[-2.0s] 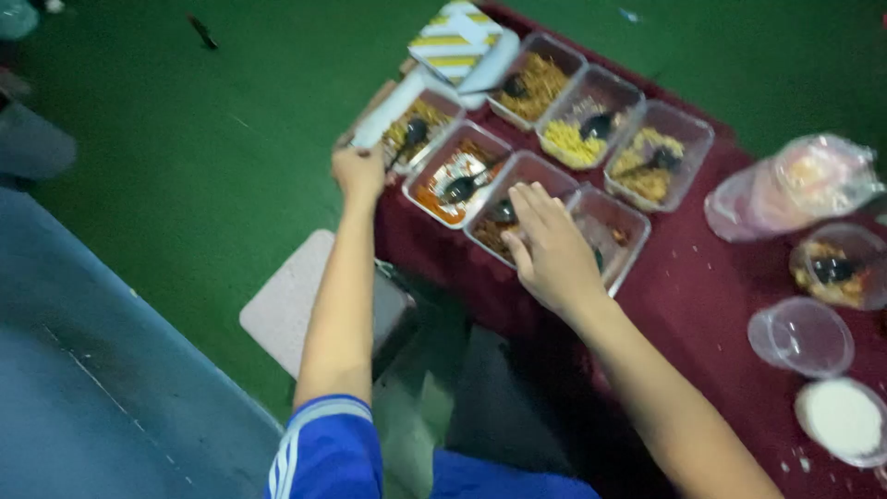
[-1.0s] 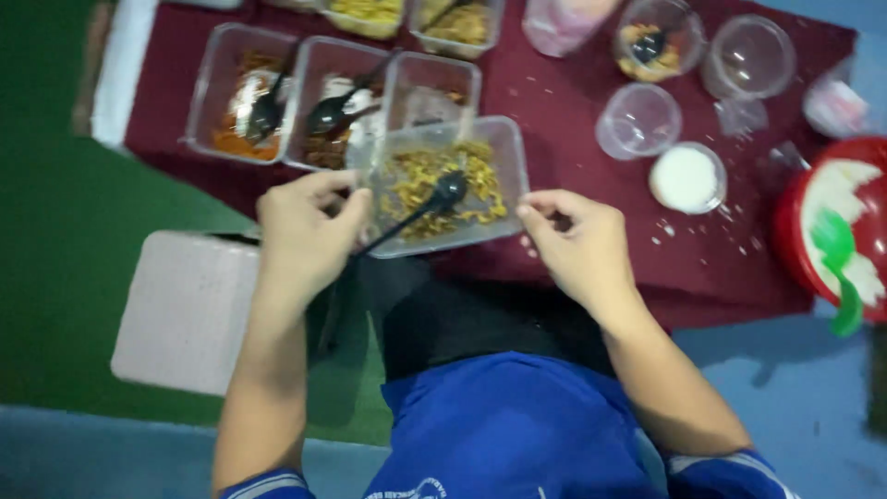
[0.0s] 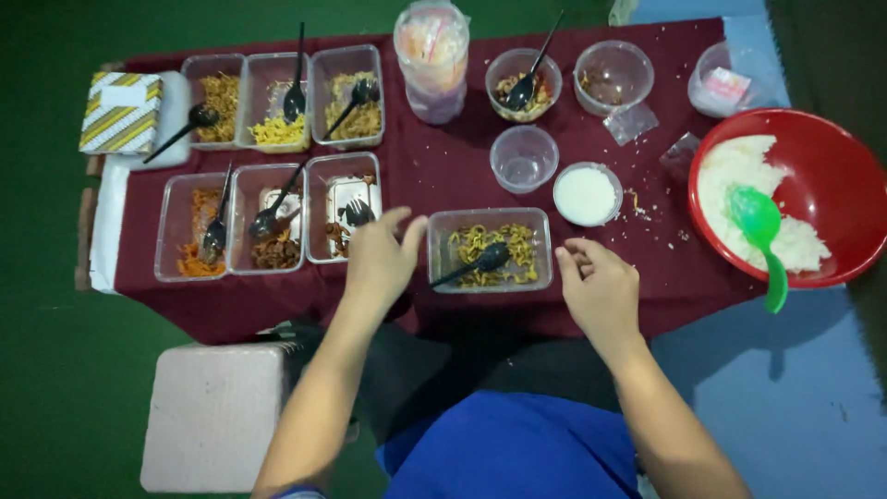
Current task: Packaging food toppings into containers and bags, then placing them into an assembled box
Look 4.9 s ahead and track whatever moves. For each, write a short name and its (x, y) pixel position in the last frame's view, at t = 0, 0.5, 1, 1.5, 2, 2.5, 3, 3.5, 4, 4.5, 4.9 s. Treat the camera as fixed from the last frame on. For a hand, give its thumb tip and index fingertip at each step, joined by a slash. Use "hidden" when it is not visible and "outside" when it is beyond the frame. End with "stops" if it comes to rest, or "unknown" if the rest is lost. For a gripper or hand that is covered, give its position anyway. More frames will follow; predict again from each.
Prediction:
black plastic spork: (473, 266) (473, 266) (473, 266) (473, 266) (473, 266) (473, 266) (473, 266) (473, 266) (473, 266) (473, 266) (457, 284)
small clear plastic bag: hidden hidden (447, 60) (486, 263) (503, 321) (501, 318) (506, 294) (510, 313) (493, 319) (470, 343) (430, 338)
left hand: (422, 220)/(408, 213) (437, 50)/(450, 18) (455, 33)/(467, 30) (483, 277)/(484, 248) (496, 332)/(485, 322) (499, 337)/(499, 317) (500, 314)/(500, 306) (495, 328)/(508, 318) (491, 326)/(489, 326) (465, 353)/(461, 352) (425, 350)/(420, 348)
right hand: (561, 251)/(567, 243) (555, 209)/(557, 199) (559, 199)/(567, 171) (505, 248)/(508, 239) (520, 329)/(544, 330) (496, 329)/(504, 312) (515, 311)/(514, 302) (527, 310)/(517, 309) (506, 356)/(516, 312) (463, 298)/(459, 285) (456, 287)/(451, 279)

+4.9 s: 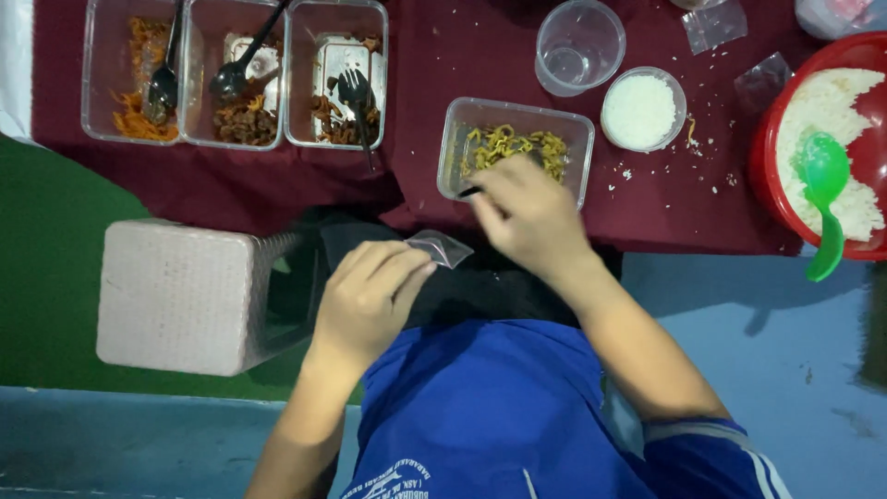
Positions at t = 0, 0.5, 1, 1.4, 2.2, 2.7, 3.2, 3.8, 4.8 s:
black plastic spork: (475, 189) (592, 150) (560, 157) (547, 158) (561, 159) (576, 154) (577, 155) (601, 150) (611, 172)
small clear plastic bag: (441, 248) (450, 182) (467, 185) (474, 188) (487, 181) (499, 184) (512, 176) (502, 184) (539, 162)
left hand: (433, 261)/(427, 258) (437, 200)/(438, 194) (458, 198)/(462, 190) (462, 201)/(466, 193) (486, 188)/(488, 181) (492, 189)/(497, 178) (502, 172)/(513, 158) (521, 171)/(512, 115) (522, 146)/(520, 139)
right hand: (473, 192)/(470, 181) (632, 150)/(620, 145) (593, 153)/(582, 150) (588, 149)/(579, 145) (618, 150)/(605, 142) (625, 131)/(619, 125) (599, 142)/(583, 138) (638, 135)/(621, 133) (562, 165)/(565, 155)

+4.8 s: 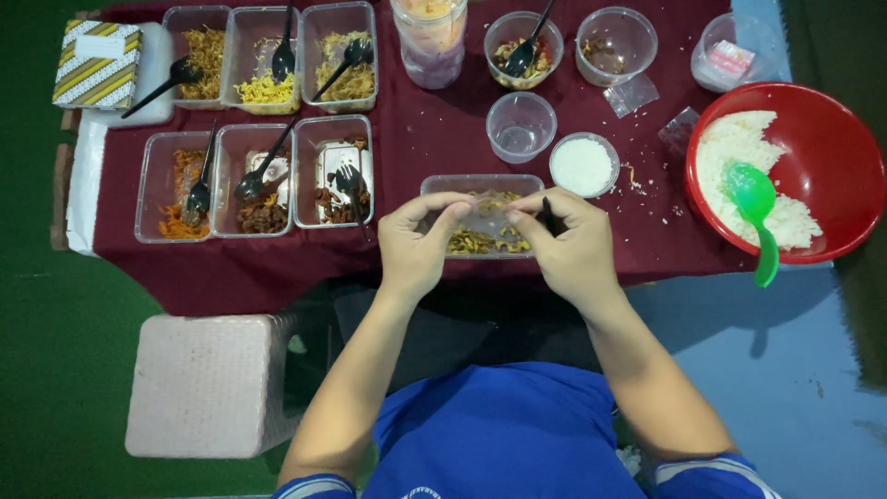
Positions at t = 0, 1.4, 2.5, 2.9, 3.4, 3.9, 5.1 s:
black plastic spork: (546, 212) (543, 238) (545, 222) (539, 228) (544, 219) (545, 219) (505, 211)
small clear plastic bag: (489, 212) (485, 227) (497, 234) (494, 252) (490, 239) (490, 239) (407, 227)
left hand: (473, 202)/(471, 197) (502, 242)/(486, 198) (487, 234)/(491, 230) (503, 255)/(504, 218) (513, 267)/(503, 209) (513, 263)/(492, 212) (438, 232)/(404, 202)
right hand: (510, 212)/(509, 204) (497, 238)/(503, 226) (513, 235)/(508, 224) (504, 244)/(500, 236) (510, 243)/(510, 234) (503, 234)/(506, 227) (524, 202)/(520, 199)

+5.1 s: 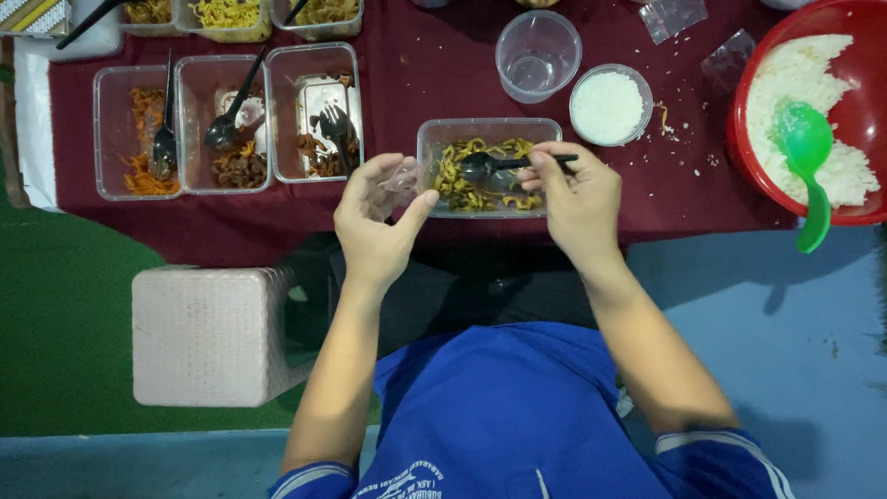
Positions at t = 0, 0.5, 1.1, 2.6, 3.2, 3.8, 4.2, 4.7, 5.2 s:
black plastic spork: (514, 164) (493, 167) (527, 150) (564, 167) (562, 170) (579, 176) (574, 181) (576, 181) (542, 203)
small clear plastic bag: (401, 186) (401, 193) (415, 179) (476, 170) (487, 167) (504, 184) (502, 182) (491, 164) (477, 180)
left hand: (436, 191)/(396, 155) (434, 198)/(403, 168) (448, 194)/(411, 152) (505, 188)/(477, 127) (509, 190)/(474, 124) (487, 174)/(492, 170) (484, 172)/(491, 171) (490, 190)/(470, 131) (503, 204)/(475, 150)
right hand: (537, 153)/(532, 150) (512, 155)/(507, 153) (567, 140)/(555, 136) (600, 165)/(593, 166) (511, 182)/(517, 168) (524, 170)/(529, 170) (518, 179)/(526, 177) (524, 167)/(531, 161) (492, 198)/(494, 190)

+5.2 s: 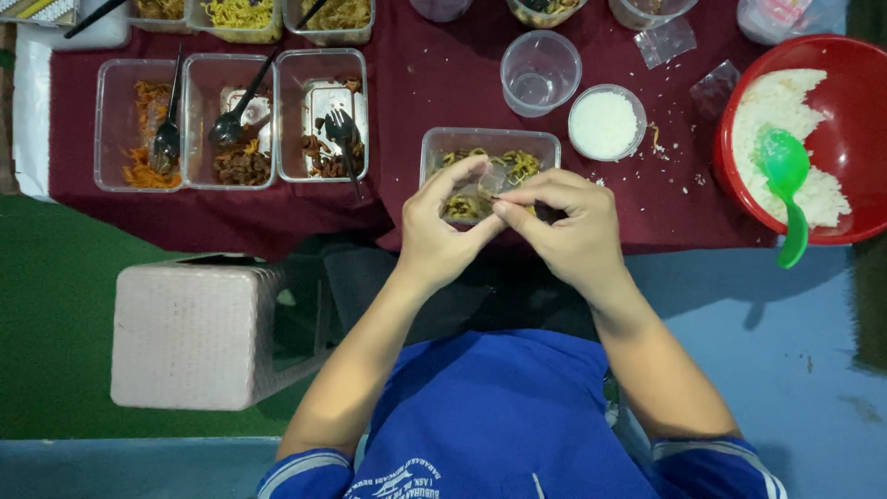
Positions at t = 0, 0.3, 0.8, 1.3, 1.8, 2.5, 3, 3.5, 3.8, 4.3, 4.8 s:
black plastic spork: (547, 211) (554, 192) (553, 164) (536, 161) (499, 174) (522, 168) (569, 155) (553, 176) (557, 178) (573, 166) (565, 169)
small clear plastic bag: (485, 186) (442, 178) (422, 169) (420, 172) (423, 174) (427, 166) (452, 175) (469, 173) (476, 179) stops
left hand: (509, 210)/(485, 157) (478, 195)/(448, 145) (449, 185)/(412, 143) (452, 187)/(416, 149) (452, 187)/(418, 148) (452, 185)/(417, 144) (484, 189)/(464, 143) (492, 190)/(475, 144) (497, 194)/(479, 150) stops
right hand: (499, 204)/(502, 196) (590, 151)/(539, 150) (589, 160)/(567, 157) (573, 157)/(548, 158) (531, 165)/(512, 167) (564, 166)/(549, 160) (625, 151)/(603, 151) (588, 177)/(568, 175) (601, 188)/(577, 186) (613, 164)/(592, 167) (608, 173)/(590, 175)

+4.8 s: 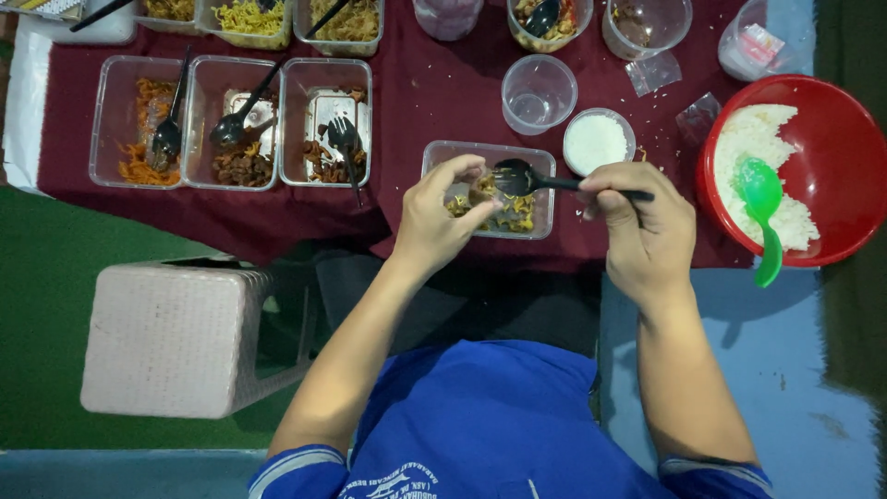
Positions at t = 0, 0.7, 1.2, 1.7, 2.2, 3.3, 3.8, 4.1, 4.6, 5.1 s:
black plastic spork: (565, 183) (569, 204) (564, 201) (575, 205) (568, 199) (553, 196) (551, 193) (565, 177) (552, 198) (551, 203)
small clear plastic bag: (480, 190) (494, 189) (508, 203) (509, 215) (508, 218) (502, 212) (496, 212) (495, 193) (442, 166) (460, 183)
left hand: (496, 203)/(482, 161) (510, 203)/(490, 156) (495, 195)/(498, 191) (498, 199)/(500, 198) (510, 211)/(505, 202) (502, 213)/(501, 169) (496, 193)/(497, 184) (481, 181)/(481, 170) (430, 161)/(426, 151) (454, 169)/(448, 164)
right hand: (606, 188)/(588, 190) (521, 207)/(536, 193) (525, 190)/(528, 186) (533, 195)/(538, 195) (525, 194)/(527, 197) (511, 202)/(516, 194) (501, 199)/(510, 188) (528, 171)/(530, 160) (585, 176)/(568, 169) (588, 203)/(624, 175)

